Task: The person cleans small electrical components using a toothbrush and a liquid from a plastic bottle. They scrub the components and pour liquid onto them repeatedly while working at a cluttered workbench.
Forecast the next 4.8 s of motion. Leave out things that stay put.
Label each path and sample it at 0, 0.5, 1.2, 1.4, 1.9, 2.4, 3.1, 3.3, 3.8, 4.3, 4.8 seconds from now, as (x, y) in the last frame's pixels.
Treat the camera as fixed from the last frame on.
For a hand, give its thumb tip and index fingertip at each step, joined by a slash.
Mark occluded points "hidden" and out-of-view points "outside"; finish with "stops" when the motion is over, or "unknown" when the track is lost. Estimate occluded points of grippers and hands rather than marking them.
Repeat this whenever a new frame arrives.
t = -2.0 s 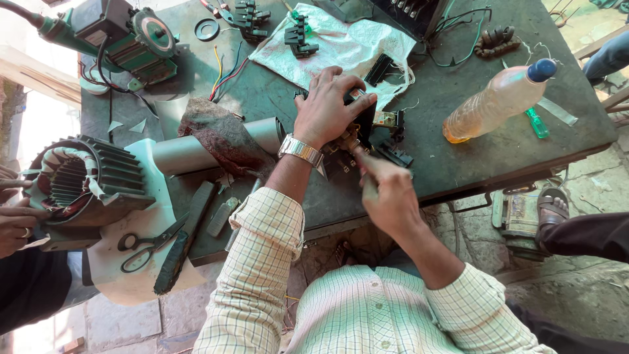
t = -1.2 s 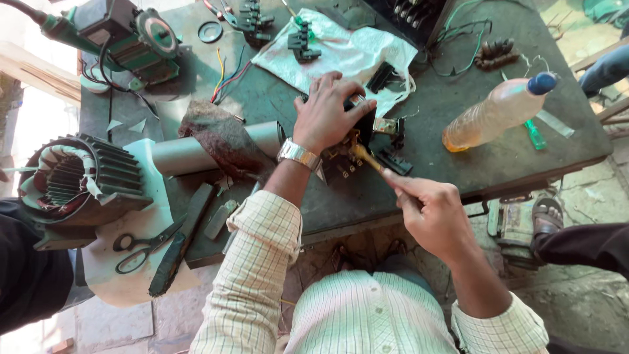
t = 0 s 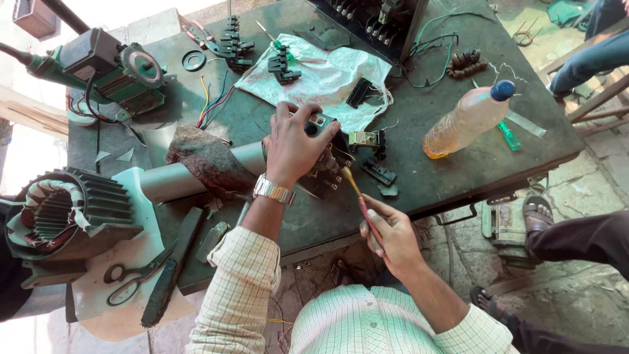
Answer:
yellow and pink toothbrush: (364, 207) (355, 207) (346, 210) (340, 217) (346, 229) (374, 229) (329, 238) (323, 232) (326, 221) (322, 218) (404, 212)
small open black starter box: (320, 165) (316, 169) (299, 186) (294, 190) (289, 190) (282, 195) (306, 206) (300, 204) (309, 213) (305, 212) (297, 208)
left hand: (338, 128)/(318, 112) (323, 140)/(309, 123) (273, 193)/(263, 163) (270, 199)/(255, 168) (269, 199)/(244, 174) (242, 204)/(236, 191) (249, 214)/(275, 207) (248, 214)/(278, 209) (248, 219)/(277, 212) (245, 220)/(270, 214) (258, 230)/(275, 231)
right hand: (371, 213)/(361, 198) (366, 212)/(349, 199) (354, 222)/(346, 204) (350, 230)/(342, 210) (356, 240)/(347, 221) (383, 249)/(374, 227) (342, 258)/(334, 234) (336, 253)/(330, 234) (333, 245)/(328, 224) (329, 239)/(325, 219) (410, 228)/(408, 212)

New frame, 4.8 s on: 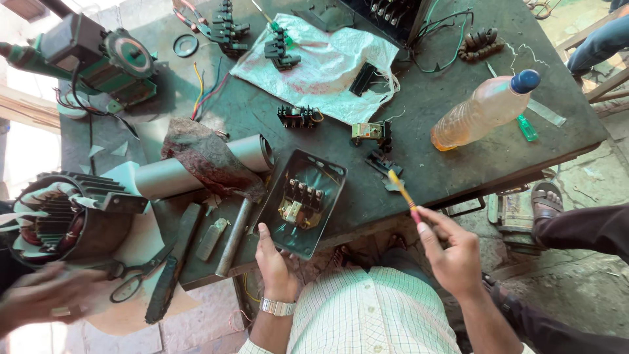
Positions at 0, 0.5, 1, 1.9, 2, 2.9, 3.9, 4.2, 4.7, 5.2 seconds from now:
yellow and pink toothbrush: (413, 207) (437, 188) (380, 195) (414, 224) (412, 225) (407, 231) stops
small open black starter box: (301, 203) (316, 188) stops
plastic bottle with blue cap: (482, 112) (482, 112) (482, 112) (497, 87) (499, 85) (516, 82) (532, 79) stops
left hand: (261, 226)/(279, 225) (290, 215)/(290, 234) (386, 197)/(391, 196) (417, 215)/(425, 226) (415, 216)/(425, 227) (410, 218)/(419, 232) (413, 220)/(421, 232) stops
right hand: (420, 226)/(417, 208) (440, 202)/(430, 198) (478, 160)/(493, 156) (462, 125)/(445, 116) (461, 126)/(440, 121) (468, 126)/(435, 127) (471, 131)/(439, 129) (470, 133)/(439, 131) (471, 135)/(439, 134) (477, 134)/(441, 134)

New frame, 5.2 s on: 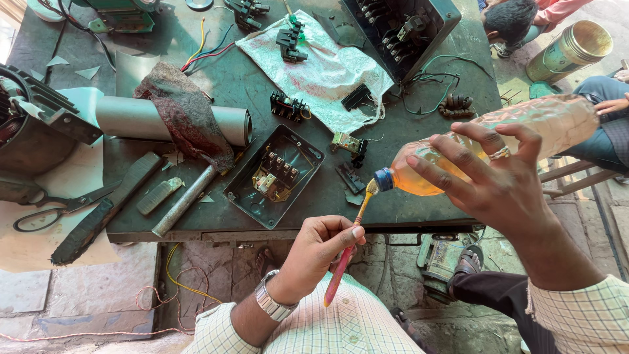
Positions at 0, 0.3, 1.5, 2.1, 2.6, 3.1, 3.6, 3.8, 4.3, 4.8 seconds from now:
yellow and pink toothbrush: (352, 240) (353, 235) (354, 198) (385, 200) (385, 204) (386, 188) (371, 189) (352, 202) (353, 229) (357, 221)
plastic bottle with blue cap: (489, 143) (437, 169) stops
small black rectangular contact cover: (351, 178) (351, 178) (351, 178) (354, 176) (358, 185) (359, 226) (332, 214) (316, 208) stops
left hand: (359, 230)/(362, 246) (360, 226)/(362, 241) (356, 193)/(360, 199) (356, 188)/(349, 163) (362, 201)/(355, 167) (357, 253)/(366, 203) (293, 196)/(336, 182) (267, 184)/(321, 173) (257, 181)/(314, 171) (260, 182)/(317, 172)
right hand: (434, 170)/(409, 158) (412, 190)/(417, 148) (409, 208)/(407, 198) (390, 223)/(387, 213) (391, 224)/(388, 214) (369, 209)/(376, 201) (344, 202)/(353, 201) (357, 214)/(353, 195) (357, 244)/(351, 224) (358, 239)/(349, 219)

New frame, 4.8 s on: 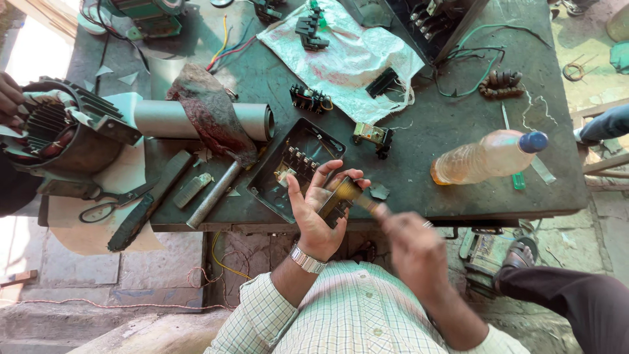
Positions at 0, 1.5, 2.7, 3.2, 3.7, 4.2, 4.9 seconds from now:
yellow and pink toothbrush: (382, 213) (394, 208) (363, 231) (364, 238) (358, 226) stops
small black rectangular contact cover: (339, 201) (340, 196) (332, 195) (331, 192) (334, 193) (321, 188) (323, 189)
left hand: (283, 177)/(339, 164) (290, 169)/(337, 169) (280, 167)/(324, 166) (283, 166)/(325, 163) (280, 168)/(327, 164) (272, 166)/(312, 165) (271, 164)/(312, 163)
right hand: (384, 232)/(373, 212) (398, 225)/(392, 205) (373, 243)/(365, 221) (372, 248)/(363, 227) (366, 244)/(356, 223) stops

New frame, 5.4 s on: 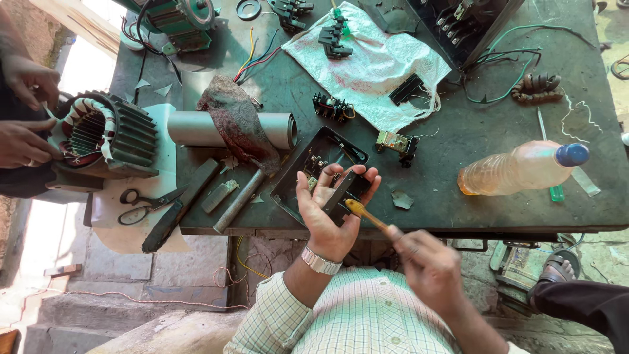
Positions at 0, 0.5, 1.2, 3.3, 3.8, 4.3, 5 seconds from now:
yellow and pink toothbrush: (391, 231) (406, 226) (382, 237) hidden (383, 233) (374, 235) (378, 227)
small black rectangular contact cover: (346, 197) (344, 198) (350, 203) (295, 227) (302, 225) (298, 233) (308, 214)
left hand: (296, 173)/(336, 172) (297, 173)/(337, 171) (332, 232)/(331, 153) (275, 215)/(285, 205) (286, 220)/(292, 213) (284, 223)/(290, 218) (277, 206)/(299, 194)
right hand: (398, 246)/(391, 227) (409, 237)/(403, 219) (401, 249)/(387, 224) unknown

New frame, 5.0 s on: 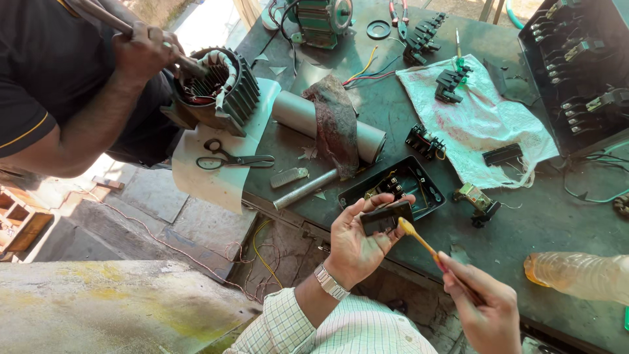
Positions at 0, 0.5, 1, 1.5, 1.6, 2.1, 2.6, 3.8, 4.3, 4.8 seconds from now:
yellow and pink toothbrush: (439, 261) (424, 255) (454, 266) (450, 237) (466, 236) (445, 240) (428, 271) (413, 265) (449, 253) (422, 265)
small black rectangular contact cover: (386, 217) (387, 227) (383, 222) (430, 242) (438, 244) (416, 235) (415, 219) (412, 215) (406, 219) (415, 222)
left hand: (360, 197)/(386, 196) (385, 206)/(392, 202) (382, 208)/(388, 203) (413, 219)/(448, 227) (408, 216)/(444, 217) (391, 205)/(421, 190) (389, 193)/(419, 191) (387, 194)/(412, 192) (383, 195)/(403, 194) (394, 200)/(415, 195)
right hand: (444, 281)/(443, 256) (434, 274)/(431, 250) (455, 281)/(453, 254) (444, 252)/(447, 246) (448, 249)/(448, 248) (431, 250)/(426, 251) (430, 277)/(432, 260) (418, 271)/(412, 277) (446, 259)/(447, 250) (422, 270)/(418, 254)

